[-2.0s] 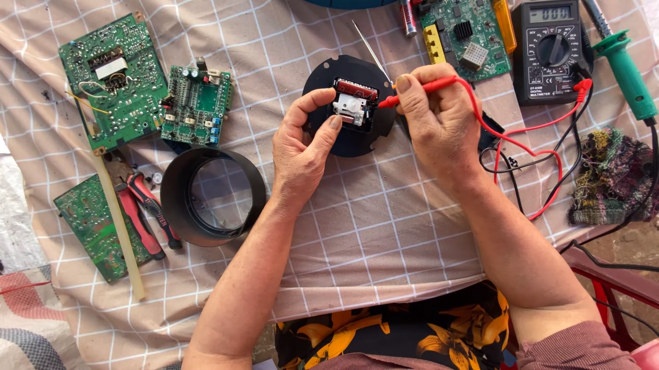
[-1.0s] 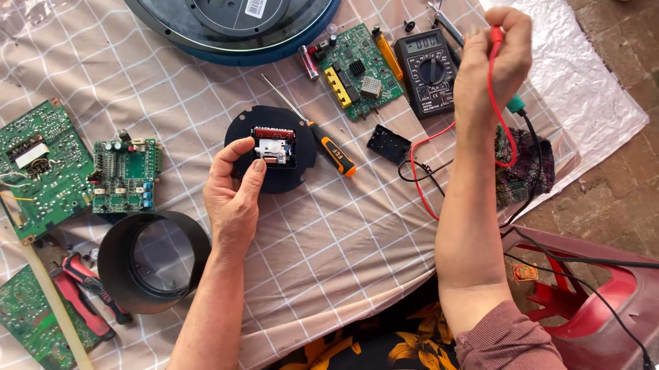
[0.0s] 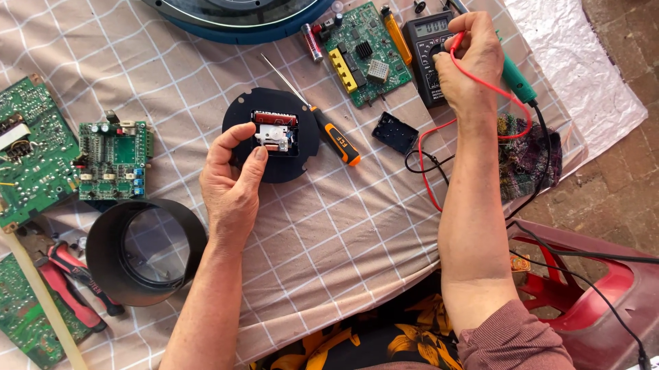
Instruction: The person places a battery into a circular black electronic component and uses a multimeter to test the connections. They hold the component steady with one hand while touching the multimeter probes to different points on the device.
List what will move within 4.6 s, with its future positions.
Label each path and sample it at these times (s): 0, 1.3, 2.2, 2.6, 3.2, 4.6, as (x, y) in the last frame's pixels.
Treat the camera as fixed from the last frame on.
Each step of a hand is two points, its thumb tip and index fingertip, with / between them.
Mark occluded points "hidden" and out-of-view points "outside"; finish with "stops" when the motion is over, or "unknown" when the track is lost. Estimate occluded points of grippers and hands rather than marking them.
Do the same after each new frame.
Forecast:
red multimeter probe: (458, 39) (341, 104) (330, 116) stops
left hand: (263, 150)/(250, 128) (261, 148)/(226, 114) (264, 147)/(227, 110) stops
right hand: (444, 59)/(451, 31) (347, 90)/(328, 99) (325, 96)/(328, 109) (322, 100)/(326, 112) stops

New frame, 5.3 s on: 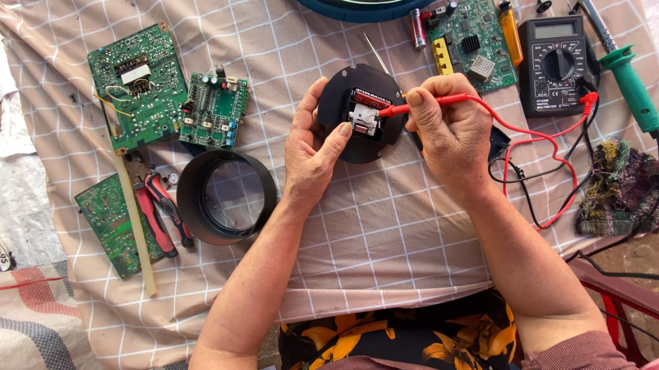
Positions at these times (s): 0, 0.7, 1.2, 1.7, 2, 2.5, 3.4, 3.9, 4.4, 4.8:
red multimeter probe: (418, 105) (425, 101) (421, 103) (418, 98) (430, 92) (417, 102) (411, 106) (430, 105) (421, 108) (420, 108)
right hand: (414, 90)/(416, 100) (423, 85)/(425, 96) (416, 90)/(421, 98) (403, 96)/(415, 94) (423, 84)/(440, 78) (408, 98)/(426, 93) (397, 108)/(411, 95) (423, 97)/(435, 95) (410, 102)/(424, 100) (410, 103)/(423, 101)

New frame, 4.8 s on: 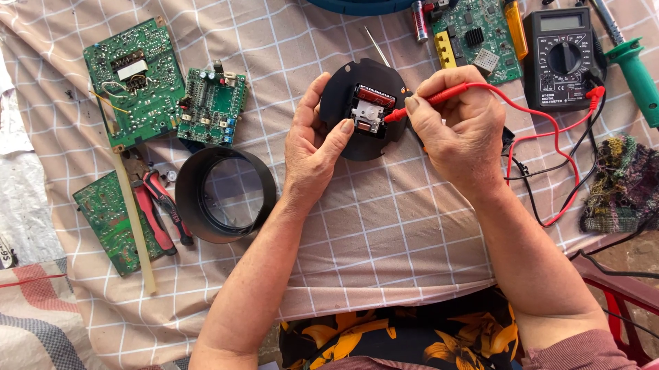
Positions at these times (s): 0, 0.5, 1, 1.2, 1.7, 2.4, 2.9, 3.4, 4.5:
red multimeter probe: (422, 104) (421, 103) (420, 102) (424, 100) (415, 104) (408, 107) (399, 112) (409, 107) (419, 98)
right hand: (411, 98)/(425, 96) (410, 98)/(424, 96) (406, 94)/(424, 94) (413, 93)/(428, 93) (401, 101)/(418, 94) (394, 108)/(408, 99) (388, 117)/(396, 104) (398, 108)/(411, 96) (407, 98)/(417, 89)

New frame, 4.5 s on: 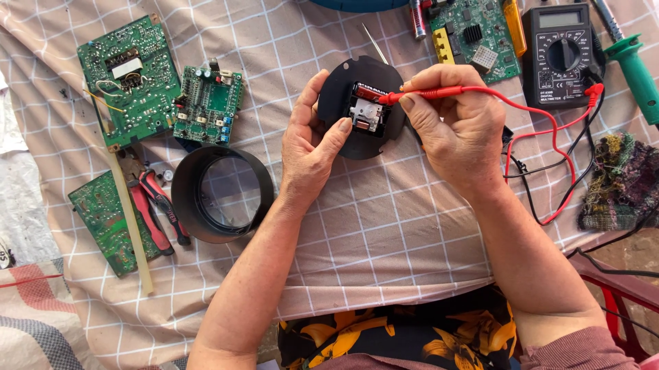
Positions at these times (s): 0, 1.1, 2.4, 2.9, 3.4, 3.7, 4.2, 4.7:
red multimeter probe: (417, 96) (408, 106) (408, 110) (426, 96) (421, 99) (423, 97) (429, 94) (438, 94)
right hand: (405, 96)/(415, 87) (396, 105)/(408, 96) (396, 109)/(407, 99) (416, 90)/(430, 85) (408, 95)/(421, 90) (410, 92)/(426, 88) (417, 89)/(431, 86) (425, 86)/(440, 83)

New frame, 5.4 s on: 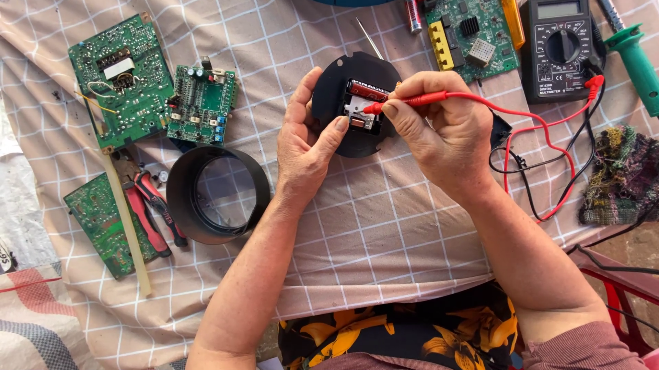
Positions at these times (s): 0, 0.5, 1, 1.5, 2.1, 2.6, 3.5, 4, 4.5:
red multimeter probe: (403, 103) (401, 105) (395, 107) (395, 107) (394, 108) (425, 97) (415, 100) (414, 101) (441, 59)
right hand: (388, 105)/(402, 95) (385, 108)/(399, 97) (380, 111)/(389, 100) (382, 112)/(392, 100) (380, 113)/(389, 101) (409, 89)/(425, 89) (400, 96)/(412, 92) (399, 97)/(412, 93) (472, 44)/(469, 51)

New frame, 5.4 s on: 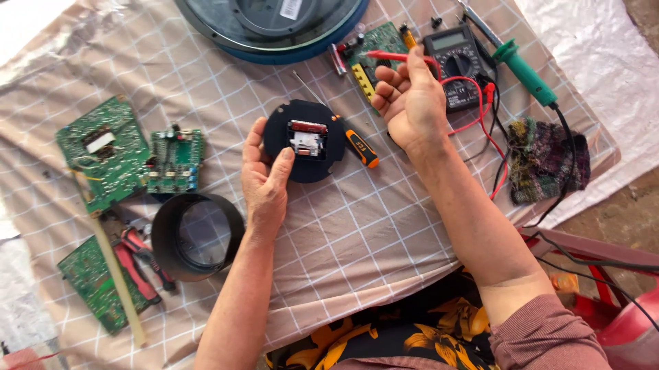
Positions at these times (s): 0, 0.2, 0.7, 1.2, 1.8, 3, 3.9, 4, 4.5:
red multimeter probe: (396, 58) (397, 56) (374, 61) stops
black cylindrical ring cover: (198, 236) (198, 236) (198, 236) (198, 236) (198, 236) (198, 236) (202, 231) (209, 236) (137, 86)
left hand: (288, 151)/(263, 121) (287, 153)/(261, 124) (283, 146)/(254, 121) (285, 148)/(250, 125) (293, 174)/(260, 146) outside (233, 267)/(209, 265) (235, 272)/(213, 270) (178, 134)/(149, 132)
right hand: (418, 49)/(400, 67) (386, 63)/(375, 78) (327, 110)/(334, 103) (330, 107)/(335, 104) (331, 108)/(334, 108) (340, 104)/(344, 102) stops

